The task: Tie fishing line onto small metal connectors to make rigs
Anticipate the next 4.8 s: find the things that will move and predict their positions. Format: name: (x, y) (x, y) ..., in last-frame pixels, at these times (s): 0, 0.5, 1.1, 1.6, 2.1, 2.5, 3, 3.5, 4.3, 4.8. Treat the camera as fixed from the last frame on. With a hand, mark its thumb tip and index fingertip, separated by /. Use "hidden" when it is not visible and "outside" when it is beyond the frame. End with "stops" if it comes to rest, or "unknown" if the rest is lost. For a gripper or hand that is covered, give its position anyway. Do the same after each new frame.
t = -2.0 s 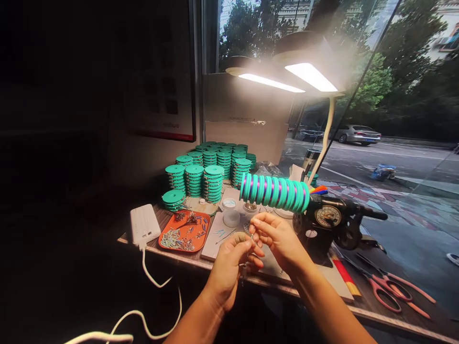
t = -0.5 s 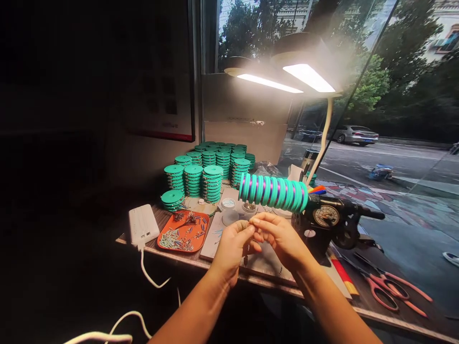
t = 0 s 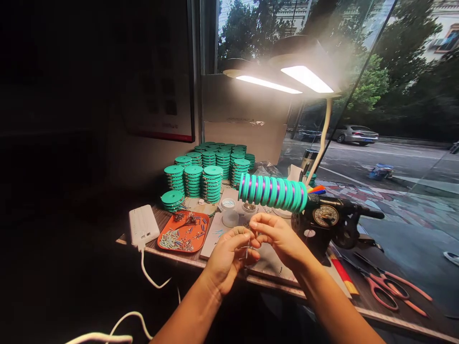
fishing line rig with metal connector: (247, 250) (247, 249) (255, 226) hidden hidden hidden hidden hidden hidden hidden
fishing line rig with metal connector: hidden hidden hidden (261, 278) (251, 286) (248, 304) (248, 306) (253, 262) (249, 281) (250, 283)
left hand: (252, 233)/(252, 238) (250, 237)/(250, 241) (250, 231)/(248, 228) (267, 244)/(272, 253) (256, 262)/(261, 280) (252, 273)/(262, 293) (254, 278)/(261, 297) (258, 235)/(269, 241) (260, 243)/(262, 261) (258, 251)/(263, 268)
right hand: (250, 224)/(253, 229) (250, 230)/(252, 233) (256, 215)/(255, 216) (261, 221)/(261, 227) (257, 225)/(255, 230) (257, 226)/(255, 229) (260, 219)/(256, 224) (259, 220)/(260, 225) (257, 221)/(256, 223) (258, 220)/(257, 222)

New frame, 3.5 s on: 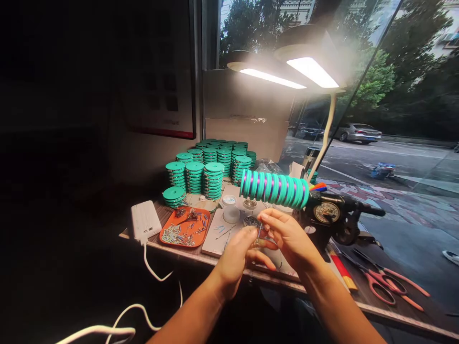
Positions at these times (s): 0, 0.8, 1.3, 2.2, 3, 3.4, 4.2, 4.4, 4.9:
fishing line rig with metal connector: (254, 256) (250, 274) (250, 276) (253, 249) (255, 248) (252, 262) (248, 272) stops
left hand: (259, 229)/(270, 236) (261, 238)/(262, 254) (259, 245)/(263, 262) (258, 231)/(262, 229) (265, 220)/(264, 227) (264, 234)/(263, 240) (262, 237)/(260, 244) stops
right hand: (260, 215)/(261, 220) (258, 216)/(257, 218) (259, 215)/(258, 217) (262, 212)/(261, 215) (260, 207)/(260, 210) (260, 208)/(259, 208) (253, 230)/(257, 241) (255, 228)/(256, 239) (255, 227)/(257, 236)

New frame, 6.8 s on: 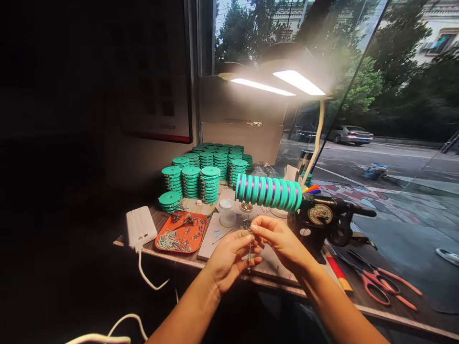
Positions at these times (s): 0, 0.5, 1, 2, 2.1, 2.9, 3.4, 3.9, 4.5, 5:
fishing line rig with metal connector: (250, 256) (249, 260) (246, 273) hidden hidden hidden hidden hidden hidden hidden
fishing line rig with metal connector: hidden hidden hidden (268, 240) (269, 240) (256, 285) (254, 310) (263, 260) (258, 263) (246, 297)
left hand: (256, 237)/(259, 239) (252, 243)/(254, 236) (255, 247)/(256, 250) (270, 245)/(273, 240) (275, 247)/(278, 247) (262, 261)/(265, 283) (260, 276)/(264, 303) (264, 278)/(270, 271) (269, 241)/(271, 254) (264, 253)/(265, 273)
right hand: (250, 227)/(255, 234) (254, 231)/(250, 232) (254, 243)/(252, 243) (266, 224)/(261, 226) (267, 223)/(261, 224) (261, 230)/(262, 235) stops

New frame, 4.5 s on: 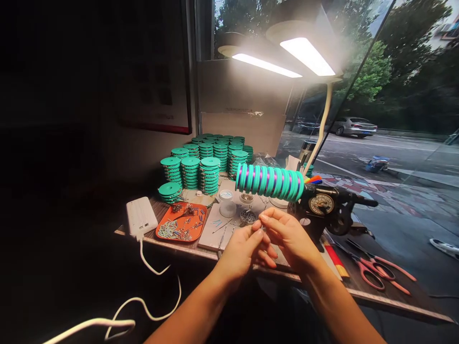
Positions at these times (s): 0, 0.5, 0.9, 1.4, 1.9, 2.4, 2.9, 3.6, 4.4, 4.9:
fishing line rig with metal connector: (256, 250) (244, 282) (250, 276) (253, 274) (255, 262) (256, 253) (253, 270) (259, 261) (256, 273) (255, 246)
left hand: (267, 230)/(269, 242) (262, 241)/(262, 260) (260, 245)/(265, 264) (256, 252)/(260, 267) (258, 253)/(258, 257) (270, 220)/(267, 227) (267, 230)/(265, 234) (264, 236)/(264, 246) (261, 241)/(263, 251) (264, 219)/(269, 224)
right hand: (260, 216)/(261, 223) (257, 219)/(261, 224) (258, 217)/(262, 224) (258, 214)/(263, 222) (258, 216)/(261, 222) (261, 213)/(261, 218) (259, 208)/(260, 212) (260, 206)/(262, 211) (260, 207)/(261, 212) (261, 212)/(263, 218)

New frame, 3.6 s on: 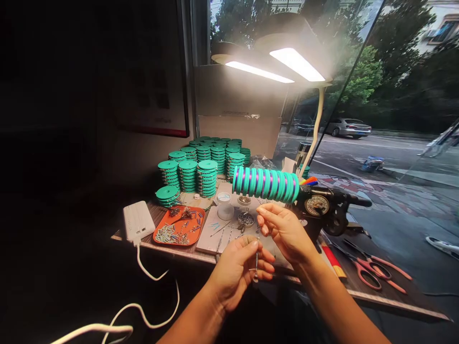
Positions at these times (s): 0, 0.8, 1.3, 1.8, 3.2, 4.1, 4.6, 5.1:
fishing line rig with metal connector: (256, 264) (253, 276) (253, 249) (252, 253) hidden (246, 244) stops
fishing line rig with metal connector: hidden hidden hidden hidden hidden (259, 267) (250, 311) (251, 308)
left hand: (261, 239)/(261, 249) (259, 244)/(261, 253) (262, 222)/(266, 227) (261, 228)/(260, 238) (258, 232)/(249, 220) (263, 253)/(267, 273) (260, 270)/(263, 294) (264, 273)/(267, 293)
right hand: (257, 209)/(259, 214) (257, 209)/(258, 214) (258, 215)/(260, 221) (254, 220)/(256, 228) (261, 210)/(260, 216) (263, 220)/(264, 229) stops

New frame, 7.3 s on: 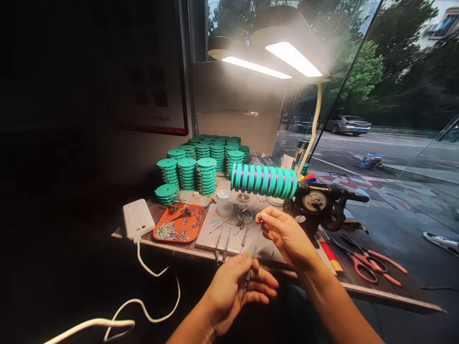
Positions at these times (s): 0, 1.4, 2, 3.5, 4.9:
fishing line rig with metal connector: (249, 273) (253, 251) (253, 254) (251, 269) (251, 253)
left hand: (255, 256)/(258, 269) (271, 218)/(271, 225) (264, 228)/(267, 236) (264, 241)/(262, 250) (259, 234)/(258, 240)
right hand: (259, 214)/(262, 221) (261, 215)/(264, 221) (261, 207)/(260, 212) (261, 206)/(262, 210) (259, 219)/(257, 221)

